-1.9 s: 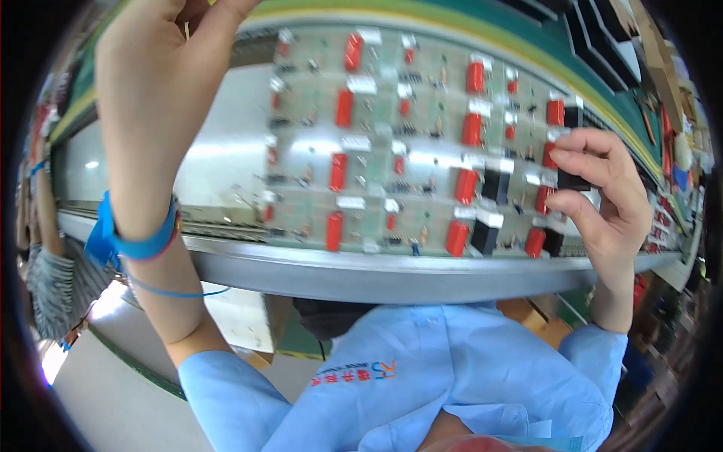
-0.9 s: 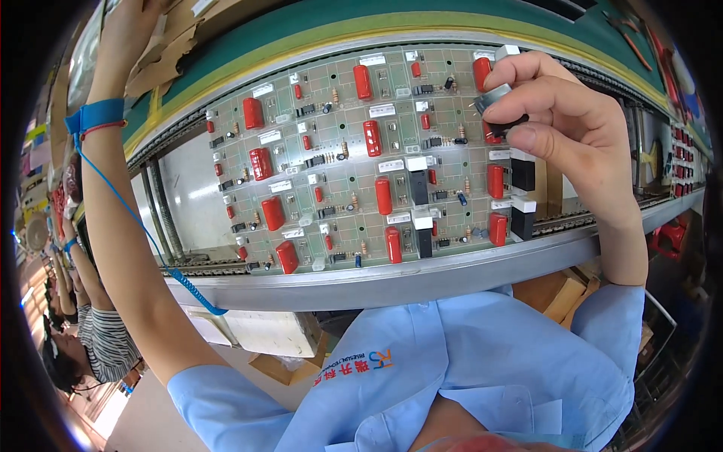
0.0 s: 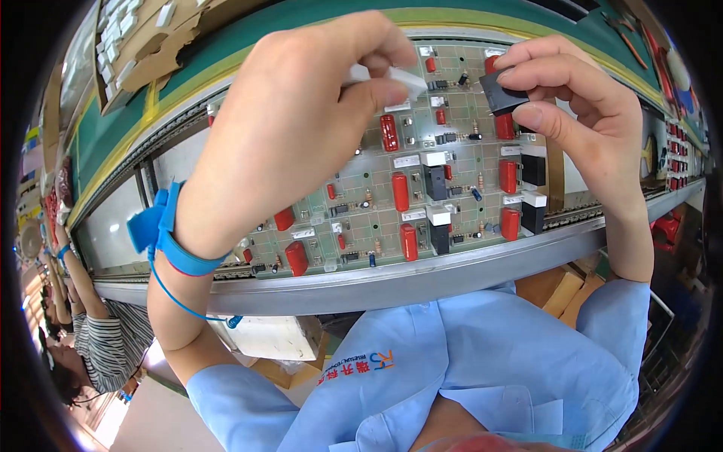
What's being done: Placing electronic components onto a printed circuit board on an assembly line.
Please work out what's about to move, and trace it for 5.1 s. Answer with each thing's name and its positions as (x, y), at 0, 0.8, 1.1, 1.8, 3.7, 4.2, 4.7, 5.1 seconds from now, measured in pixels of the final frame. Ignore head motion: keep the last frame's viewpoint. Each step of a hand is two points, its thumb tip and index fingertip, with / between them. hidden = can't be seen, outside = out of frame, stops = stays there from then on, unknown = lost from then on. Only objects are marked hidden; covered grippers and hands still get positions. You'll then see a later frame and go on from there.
black rectangular relay: (504, 92) (519, 95) (512, 94) (533, 92) (475, 124) stops
white plastic connector: (407, 82) hidden hidden hidden (471, 101) stops
white plastic connector: (357, 75) hidden hidden hidden (408, 37) stops
left hand: (383, 85)/(394, 67) (428, 102)/(450, 95) (408, 93)/(427, 84) (417, 97)/(437, 86) (388, 40)/(401, 28) (387, 42)/(409, 26) (395, 55)/(407, 32) (290, 47)/(292, 2)
right hand: (525, 118)/(510, 85) (570, 157)/(573, 133) (561, 157)/(562, 135) (580, 168)/(581, 150) unknown

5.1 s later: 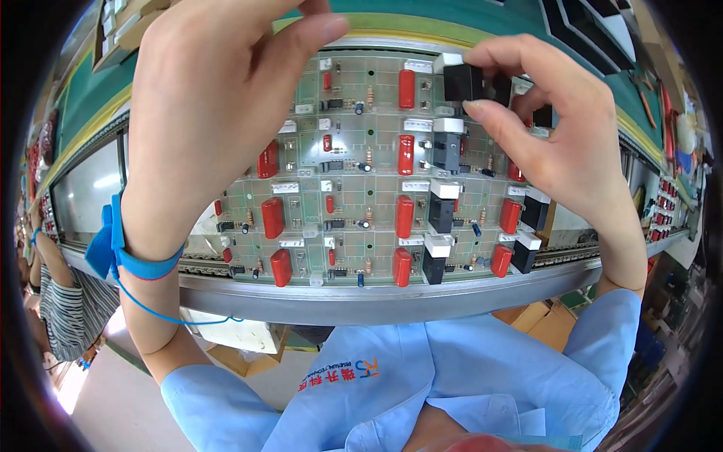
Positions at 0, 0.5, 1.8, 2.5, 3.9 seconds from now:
black rectangular relay: (461, 82) (459, 92) (475, 97) stops
black rectangular relay: (498, 88) (499, 93) (542, 89) (485, 85) (382, 62)
left hand: (321, 37)/outside (187, 110)/(193, 64) (264, 164)/(243, 166) (116, 21)/(110, 8) (226, 28)/(255, 21)
right hand: (488, 108)/(472, 62) (490, 112)/(481, 75) (529, 95)/(534, 77) (490, 108)/(484, 76) (423, 84)/(392, 28)

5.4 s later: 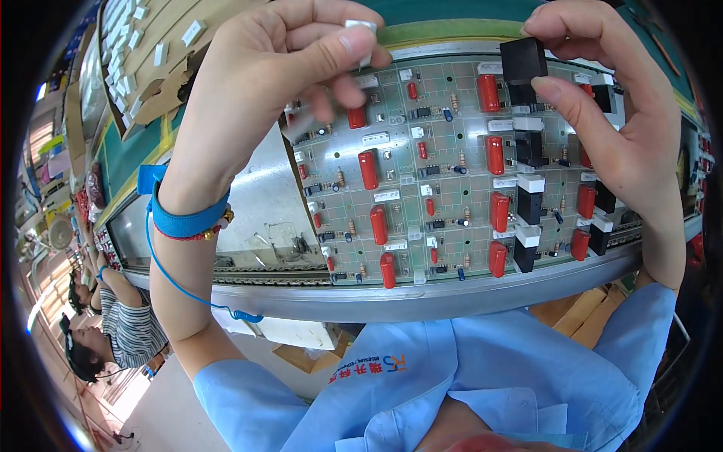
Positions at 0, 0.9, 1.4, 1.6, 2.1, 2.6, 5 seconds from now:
black rectangular relay: (523, 60) hidden hidden hidden (430, 81) (412, 90) hidden
white plastic connector: (360, 34) (379, 62) (383, 63) (397, 64) stops
left hand: (359, 36)/(365, 27) (363, 70)/(361, 48) (354, 88)/(356, 66) (367, 84)/(380, 65) (307, 120)/(287, 99) (313, 126)/(297, 133) (379, 129)/(395, 112)

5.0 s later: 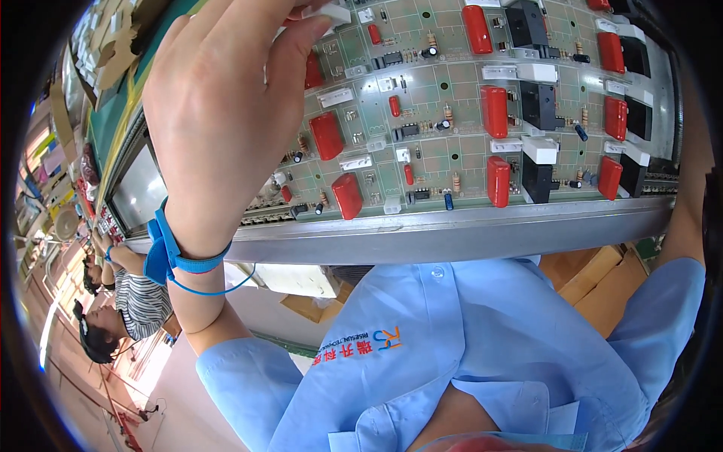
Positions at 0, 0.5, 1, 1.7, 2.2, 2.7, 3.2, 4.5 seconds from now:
black rectangular relay: hidden hidden hidden (371, 47) (342, 45) (351, 45) stops
black rectangular relay: hidden hidden hidden (407, 38) (415, 37) (424, 35) (439, 57) (380, 134)
white plastic connector: hidden hidden hidden hidden hidden outside hidden (335, 106)
left hand: (310, 27)/(322, 0) (308, 28)/(324, 7) (300, 39)/(319, 14) (193, 67)/(184, 50) (153, 73)/(146, 59) outside (189, 2)/outside (226, 65)/(191, 39)

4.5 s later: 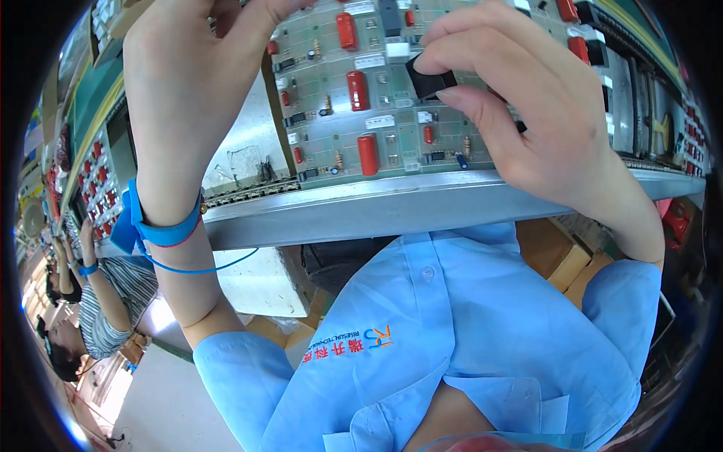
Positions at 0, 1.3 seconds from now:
black rectangular relay: (430, 77) (410, 65)
left hand: (301, 1)/outside (222, 10)/outside
right hand: (461, 102)/(435, 60) (451, 75)/(418, 50)

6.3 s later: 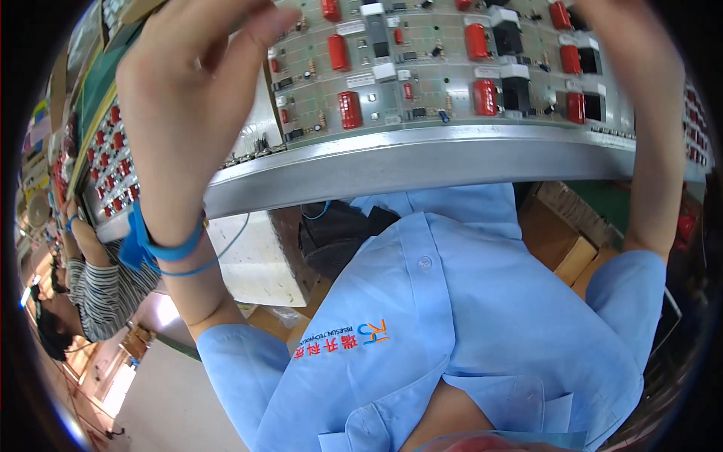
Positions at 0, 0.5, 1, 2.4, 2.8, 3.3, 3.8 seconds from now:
green circuit board panel: (435, 51) (435, 51) (435, 51) (579, 49) (639, 66) (647, 77) (643, 56)
black rectangular relay: hidden (441, 93) (463, 85) (542, 93) (542, 93) hidden hidden
green circuit board panel: (113, 164) (113, 164) (113, 164) (113, 164) (113, 164) (113, 164) (136, 173)
left hand: (267, 27)/outside (233, 9)/outside (230, 10)/(230, 22) (472, 6)/(421, 20) (530, 30)/(503, 23) (118, 91)/(118, 90) (99, 215)/(107, 219)

